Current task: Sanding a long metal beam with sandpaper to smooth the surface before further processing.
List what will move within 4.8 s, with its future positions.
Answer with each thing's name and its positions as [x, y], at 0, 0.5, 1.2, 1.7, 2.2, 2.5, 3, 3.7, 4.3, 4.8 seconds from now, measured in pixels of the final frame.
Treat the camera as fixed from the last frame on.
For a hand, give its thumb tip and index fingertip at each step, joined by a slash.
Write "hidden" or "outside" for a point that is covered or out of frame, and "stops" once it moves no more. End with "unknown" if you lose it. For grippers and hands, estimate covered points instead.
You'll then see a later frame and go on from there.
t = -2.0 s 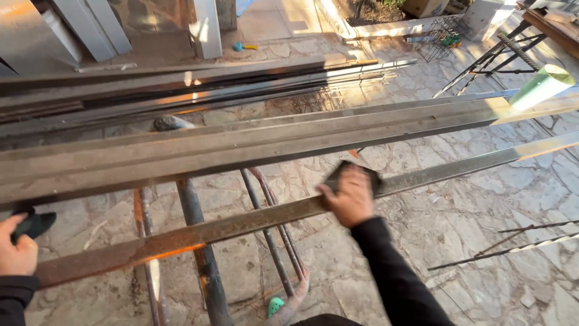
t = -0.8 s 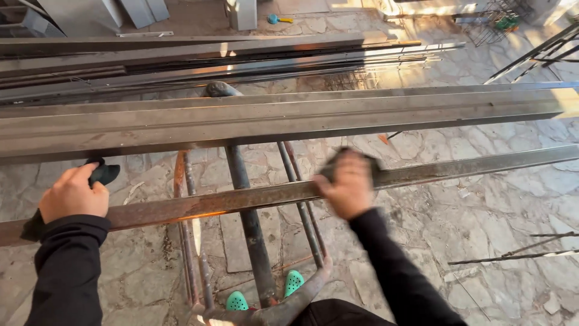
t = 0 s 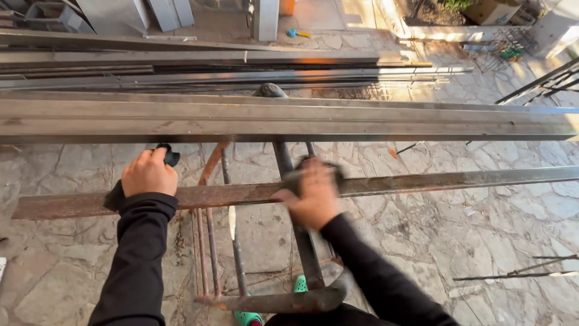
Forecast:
dark sandpaper sheet: [313, 178] [283, 205] [291, 202] [337, 189] [312, 177] [331, 187] [291, 180] [308, 179] [314, 201] [327, 179]
right hand: [275, 202]/[307, 165] [255, 232]/[281, 181] [265, 221]/[294, 178] [303, 213]/[331, 173] [279, 208]/[309, 165] [294, 211]/[320, 170] [262, 201]/[287, 165] [277, 212]/[304, 166] [285, 228]/[313, 179] [282, 204]/[312, 164]

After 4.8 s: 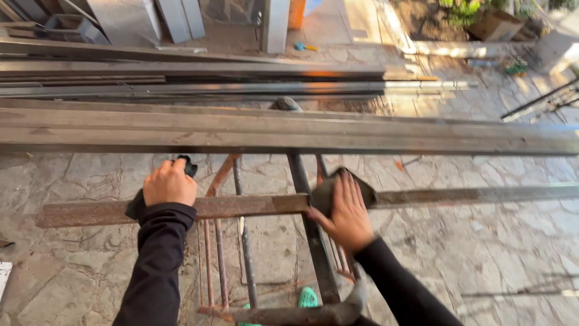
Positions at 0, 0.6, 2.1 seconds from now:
dark sandpaper sheet: [343, 193] [312, 225] [354, 209]
right hand: [298, 218]/[328, 178] [288, 257]/[311, 201] [330, 226]/[359, 185]

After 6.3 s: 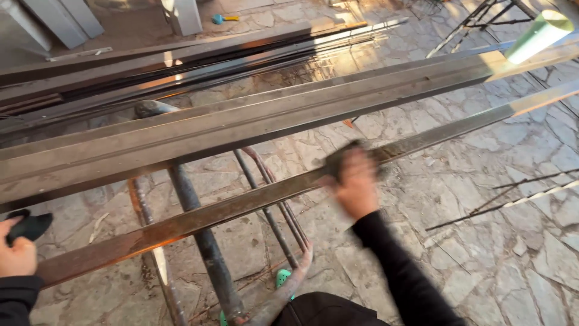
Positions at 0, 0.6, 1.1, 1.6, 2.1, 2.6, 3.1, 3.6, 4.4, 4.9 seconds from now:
dark sandpaper sheet: [353, 163] [329, 185] [308, 185] [264, 205] [188, 227] [253, 202] [253, 213] [253, 213] [253, 213] [212, 223]
dark green cloth rag: hidden [22, 237] [20, 242] [29, 243] [27, 240] [14, 232] outside [329, 242] [382, 153] [286, 192]
right hand: [317, 184]/[344, 153] [290, 206]/[319, 172] [270, 202]/[300, 173] [222, 232]/[246, 192] [158, 268]/[184, 214] [216, 214]/[255, 180] [259, 279]/[256, 212] [344, 238]/[329, 216] [370, 157]/[364, 147] [251, 205]/[263, 179]

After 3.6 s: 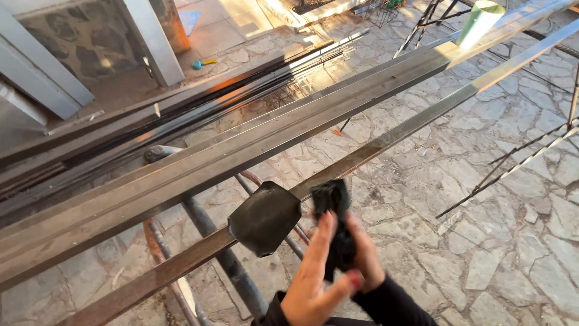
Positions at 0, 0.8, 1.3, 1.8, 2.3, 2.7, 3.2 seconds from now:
dark sandpaper sheet: [264, 218] [264, 218] [229, 234] stops
dark green cloth rag: [333, 225] [364, 143] [287, 194] [316, 171] [373, 135] [279, 201] [301, 189]
left hand: [350, 273]/[327, 218] [179, 320]/[134, 302] [248, 270]/[227, 236] [247, 269]/[229, 235] [244, 268]/[229, 235] stops
right hand: [347, 222]/[330, 207] [355, 149]/[348, 142] [259, 211]/[265, 187] [333, 166]/[327, 152] [357, 136]/[358, 136] [256, 211]/[259, 195] [322, 166]/[299, 164]

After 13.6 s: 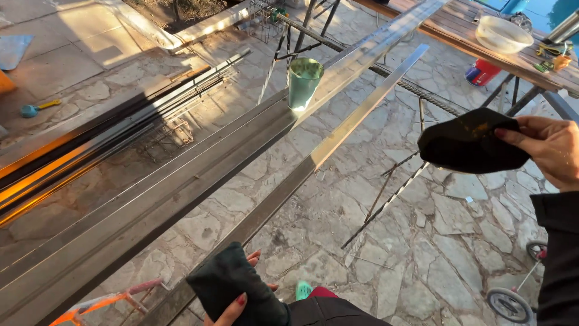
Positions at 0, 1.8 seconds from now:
dark sandpaper sheet: [472, 142] outside
right hand: [500, 132]/[500, 126] outside

